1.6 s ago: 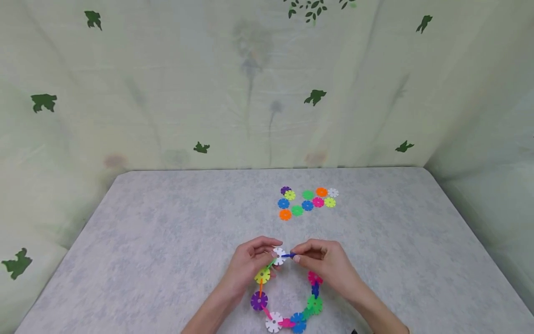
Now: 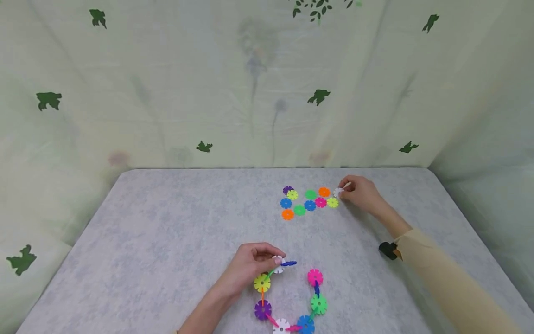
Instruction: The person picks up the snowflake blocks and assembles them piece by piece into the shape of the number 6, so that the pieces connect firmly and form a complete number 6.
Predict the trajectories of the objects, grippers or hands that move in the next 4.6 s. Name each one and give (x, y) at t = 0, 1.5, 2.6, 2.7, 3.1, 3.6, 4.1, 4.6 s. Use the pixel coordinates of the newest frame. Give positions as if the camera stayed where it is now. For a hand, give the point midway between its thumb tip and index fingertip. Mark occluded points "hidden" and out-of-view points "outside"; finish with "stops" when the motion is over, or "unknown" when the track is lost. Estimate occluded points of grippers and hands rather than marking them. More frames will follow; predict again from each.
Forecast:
multicolored snowflake block assembly: (263, 283) (263, 277) (261, 287) (260, 288) (258, 293) stops
white snowflake block: (338, 193) (304, 247) (290, 251) (288, 251) (286, 257) (282, 260) (282, 261) (281, 256)
yellow snowflake block: (332, 202) (332, 202) (332, 202) (332, 202) (332, 202) (332, 202) (334, 204) (332, 216)
right hand: (332, 191) (297, 244) (284, 247) (282, 248) (301, 228) (327, 199) (327, 203) (323, 212)

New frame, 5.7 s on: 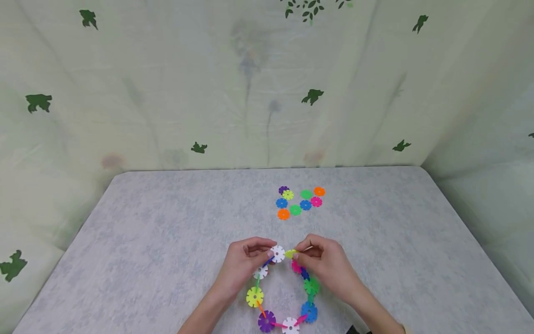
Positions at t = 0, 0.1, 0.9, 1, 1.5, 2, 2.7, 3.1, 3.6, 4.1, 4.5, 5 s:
orange snowflake block: (319, 191) (319, 191) (319, 191) (319, 191) (319, 191) (319, 191) (319, 191) (319, 191) (319, 191) (322, 192) (324, 201) (309, 232)
right hand: (286, 255) (286, 256) (289, 250) (290, 253) (291, 254) (286, 254) (296, 235) (315, 202) (312, 190) (316, 192) (315, 201) (301, 228)

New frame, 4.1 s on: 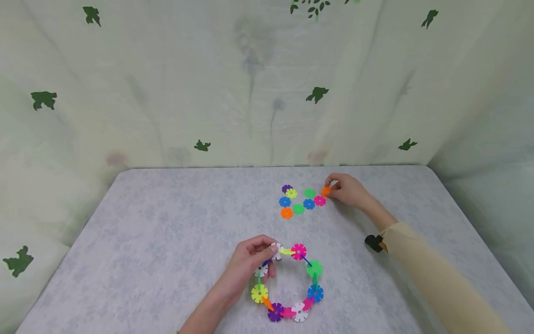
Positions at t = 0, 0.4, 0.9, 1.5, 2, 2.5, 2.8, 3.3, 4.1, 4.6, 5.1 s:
multicolored snowflake block assembly: (259, 293) (260, 292) (259, 289) (278, 276) (265, 263) (249, 279) (255, 289) stops
white snowflake block: (277, 250) (277, 250) (280, 251) (281, 251) (284, 253) (262, 236) (269, 246) (272, 250) (274, 247) (277, 249) (279, 251)
yellow snowflake block: (287, 251) (288, 251) (292, 253) (290, 250) (282, 244) (275, 239) (281, 247) (284, 251) (286, 249) (289, 253) (290, 255)
orange snowflake block: (326, 191) (328, 201) (312, 232) (299, 248) (294, 251) (272, 230) (277, 239) (280, 243) (283, 241) (287, 245) (287, 247)
pink snowflake block: (320, 200) (320, 200) (320, 200) (320, 200) (320, 200) (320, 200) (320, 200) (319, 202) (323, 211) (311, 228) (298, 239)
left hand: (272, 248) (271, 248) (274, 249) (278, 253) (279, 259) (258, 236) (263, 241) (266, 245) (268, 244) (272, 245) (274, 246)
right hand: (320, 191) (319, 201) (305, 228) (294, 243) (288, 245) (301, 222) (315, 203) (312, 201) (313, 210) (303, 225) (290, 234)

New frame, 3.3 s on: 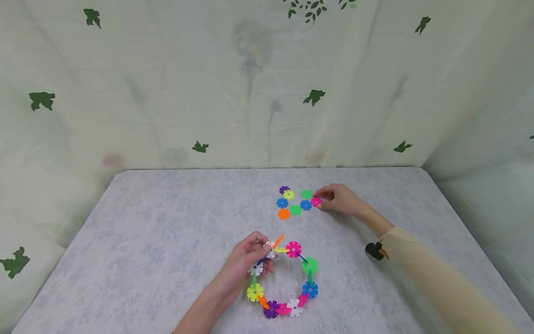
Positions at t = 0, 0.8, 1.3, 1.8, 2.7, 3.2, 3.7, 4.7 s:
multicolored snowflake block assembly: (255, 292) (256, 289) (257, 291) (257, 289) (254, 291) (252, 299) (261, 303) (262, 307)
white snowflake block: (270, 250) (272, 247) (275, 249) (277, 251) (270, 256) (266, 259) (267, 258) (266, 263)
orange snowflake block: (278, 242) (281, 241) (285, 244) (285, 247) (282, 246) (273, 248) (271, 247) (272, 252)
pink snowflake block: (316, 202) (321, 211) (308, 228) (296, 238) (289, 238) (278, 237) (276, 235) (277, 241)
blue snowflake block: (305, 205) (305, 205) (305, 205) (305, 205) (305, 205) (305, 205) (305, 204) (315, 222)
right hand: (310, 202) (311, 210) (301, 225) (288, 234) (281, 235) (290, 223) (298, 206) (305, 221)

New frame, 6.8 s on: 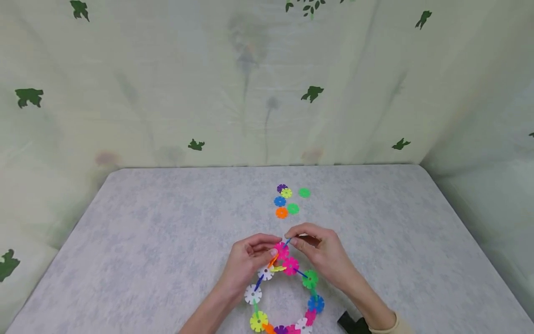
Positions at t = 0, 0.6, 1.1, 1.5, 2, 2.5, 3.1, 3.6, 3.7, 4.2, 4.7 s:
multicolored snowflake block assembly: (259, 321) (259, 322) (257, 320) (257, 321) (258, 322) (258, 322) (258, 326) (262, 333) stops
white snowflake block: (265, 271) (260, 269) (259, 269) (260, 270) (261, 270) (263, 274) (262, 278) (258, 287) stops
yellow snowflake block: (278, 268) (272, 265) (271, 265) (271, 265) (273, 267) (275, 270) (275, 274) (270, 281) stops
orange snowflake block: (274, 261) (266, 257) (265, 256) (265, 257) (267, 258) (269, 262) (268, 266) (264, 274) stops
pink snowflake block: (282, 250) (271, 247) (270, 246) (269, 247) (272, 248) (276, 252) (276, 257) (269, 266) (268, 264) (266, 261) (264, 261)
blue snowflake block: (288, 241) (275, 235) (274, 234) (274, 234) (276, 236) (280, 239) (281, 247) (274, 253) (272, 251) stops
green snowflake block: (293, 209) (293, 209) (293, 210) (296, 215) (297, 223) (290, 231) (287, 237) (278, 242) (277, 241) (273, 238) (272, 239)
right hand: (281, 238) (288, 209) (284, 210) (288, 213) (287, 219) (281, 225) (277, 233) (273, 231) (276, 224) (293, 193) (294, 192)

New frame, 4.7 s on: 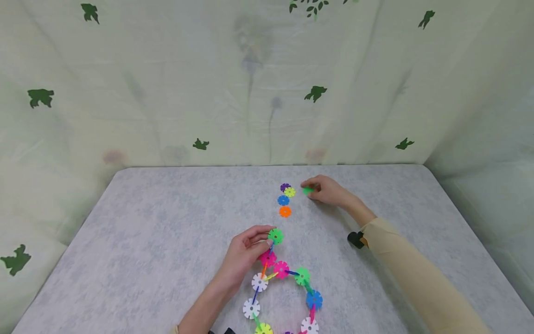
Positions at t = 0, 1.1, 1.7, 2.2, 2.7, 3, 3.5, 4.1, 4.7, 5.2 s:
multicolored snowflake block assembly: (264, 329) (264, 329) (263, 322) (261, 322) (258, 320) (258, 320) (259, 321) (259, 324) (261, 319) (263, 318)
white snowflake block: (259, 282) (261, 283) (267, 289) (268, 292) (267, 292) (266, 293) (268, 293) (265, 296) (263, 287) (262, 282)
yellow snowflake block: (271, 276) (274, 277) (279, 283) (280, 286) (279, 286) (279, 287) (280, 287) (276, 289) (273, 279) (272, 274)
orange snowflake block: (264, 270) (266, 271) (272, 276) (273, 279) (272, 280) (271, 280) (273, 280) (268, 284) (265, 275) (264, 270)
pink snowflake block: (268, 259) (270, 259) (277, 264) (278, 266) (276, 266) (276, 267) (277, 267) (270, 270) (266, 262) (265, 258)
blue snowflake block: (272, 248) (273, 247) (280, 252) (281, 254) (280, 254) (279, 255) (280, 254) (271, 258) (267, 250) (266, 246)
green snowflake block: (275, 237) (277, 237) (283, 241) (285, 242) (284, 242) (284, 243) (284, 242) (274, 246) (268, 239) (267, 236)
green snowflake block: (307, 191) (316, 206) (306, 230) (297, 235) (295, 236) (295, 237) (295, 236) (282, 240) (275, 231) (272, 229)
orange snowflake block: (285, 212) (285, 212) (285, 212) (285, 212) (285, 212) (285, 212) (285, 212) (285, 212) (288, 215) (293, 221)
right hand: (297, 192) (307, 203) (299, 227) (293, 233) (289, 236) (289, 236) (286, 237) (280, 209) (278, 216) (284, 218)

